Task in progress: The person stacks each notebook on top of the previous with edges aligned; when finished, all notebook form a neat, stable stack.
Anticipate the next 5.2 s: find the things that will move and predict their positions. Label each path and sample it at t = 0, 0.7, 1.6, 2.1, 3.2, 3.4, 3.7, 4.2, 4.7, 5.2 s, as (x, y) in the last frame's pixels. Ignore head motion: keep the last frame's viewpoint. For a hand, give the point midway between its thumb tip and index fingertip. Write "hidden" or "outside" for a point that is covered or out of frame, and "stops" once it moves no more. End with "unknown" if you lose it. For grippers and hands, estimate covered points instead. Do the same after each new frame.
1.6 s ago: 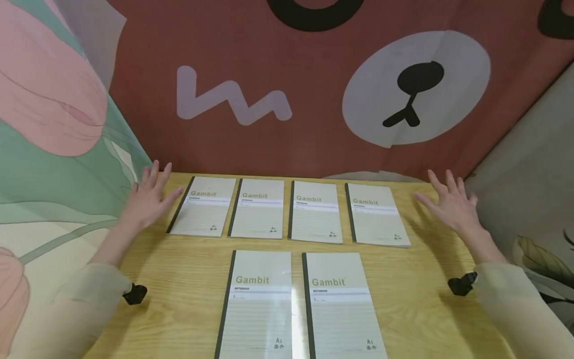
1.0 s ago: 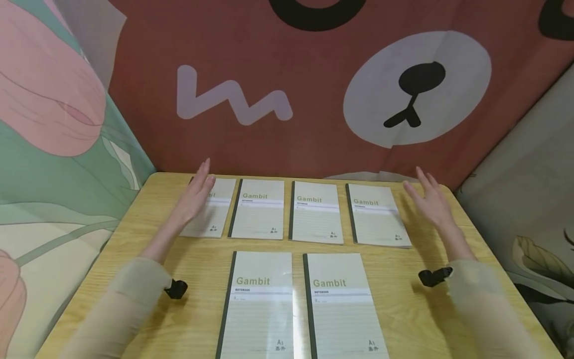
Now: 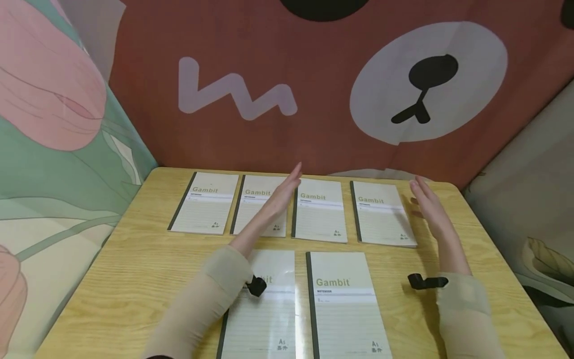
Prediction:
cream Gambit notebook: (382, 212) (382, 212) (382, 212) (383, 212) (362, 199) (344, 197) (326, 200) (321, 205) stops
left hand: (302, 169) (336, 184) (353, 194) (352, 194) (338, 198) (319, 194) (302, 195) (298, 199) stops
right hand: (420, 179) (419, 183) (414, 187) (417, 195) (385, 192) (367, 190) (350, 193) (347, 197) (345, 200) (344, 200)

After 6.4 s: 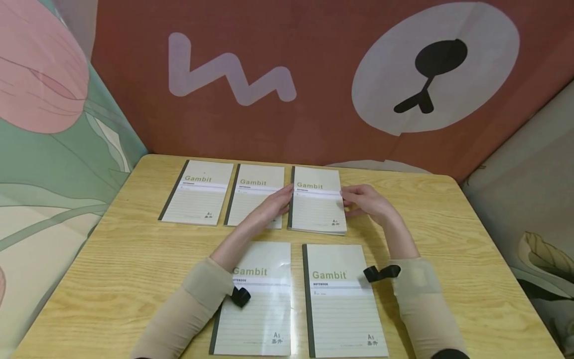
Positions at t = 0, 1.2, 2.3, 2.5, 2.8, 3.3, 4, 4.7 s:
left hand: (295, 188) (296, 185) (298, 190) (299, 190) (299, 191) (300, 191) (294, 184) (291, 213)
right hand: (342, 192) (341, 195) (342, 197) (342, 197) (343, 197) (343, 195) (350, 192) (374, 211)

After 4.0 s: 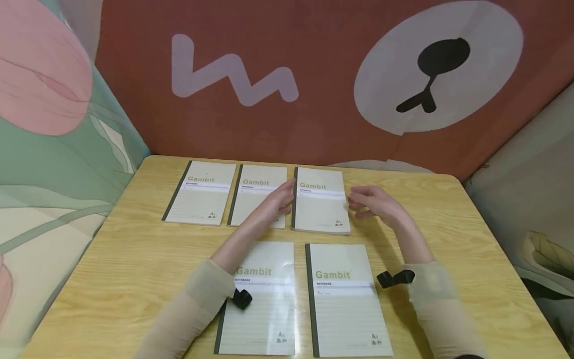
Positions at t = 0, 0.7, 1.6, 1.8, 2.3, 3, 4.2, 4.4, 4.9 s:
cream Gambit notebook: (346, 296) (346, 296) (346, 296) (346, 296) (349, 295) (343, 273) (323, 197) stops
left hand: (296, 184) (294, 213) (309, 258) (312, 261) (310, 262) (308, 251) (295, 185) stops
right hand: (352, 192) (377, 210) (383, 248) (379, 255) (377, 267) (374, 254) (354, 187) (351, 185) (349, 185)

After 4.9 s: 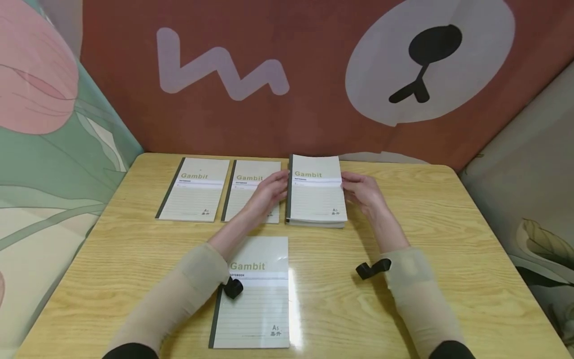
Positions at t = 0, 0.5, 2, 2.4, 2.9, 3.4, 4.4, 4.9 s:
left hand: (289, 176) (292, 179) (293, 176) (292, 177) (292, 175) (293, 175) (277, 174) (233, 193)
right hand: (343, 178) (343, 179) (341, 181) (341, 182) (339, 184) (341, 183) (349, 174) (334, 192)

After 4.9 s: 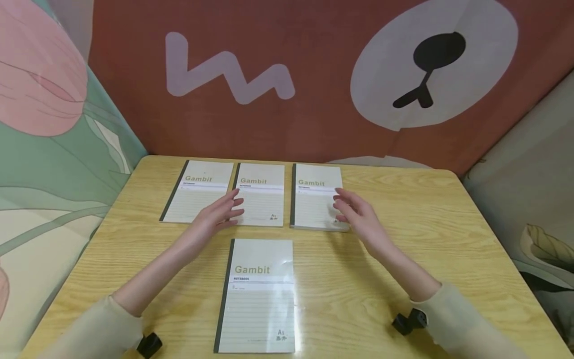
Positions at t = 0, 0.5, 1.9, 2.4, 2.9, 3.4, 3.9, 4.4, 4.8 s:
cream Gambit notebook: (257, 292) (257, 292) (258, 288) (270, 251) (293, 213) (310, 188) (319, 183) (321, 185) (322, 186)
left hand: (239, 195) (220, 223) (229, 266) (237, 232) (263, 198) (280, 174) (288, 171) (288, 173) (293, 175)
right hand: (339, 195) (307, 241) (296, 261) (307, 235) (329, 203) (345, 177) (352, 175) stops

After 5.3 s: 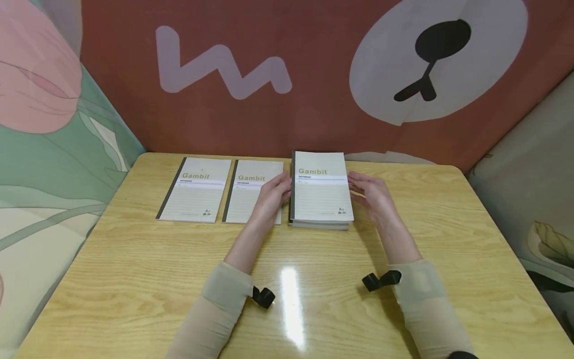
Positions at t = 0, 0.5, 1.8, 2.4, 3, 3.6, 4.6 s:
right hand: (353, 176) (351, 177) (351, 178) (350, 179) (349, 181) (350, 181) (347, 166)

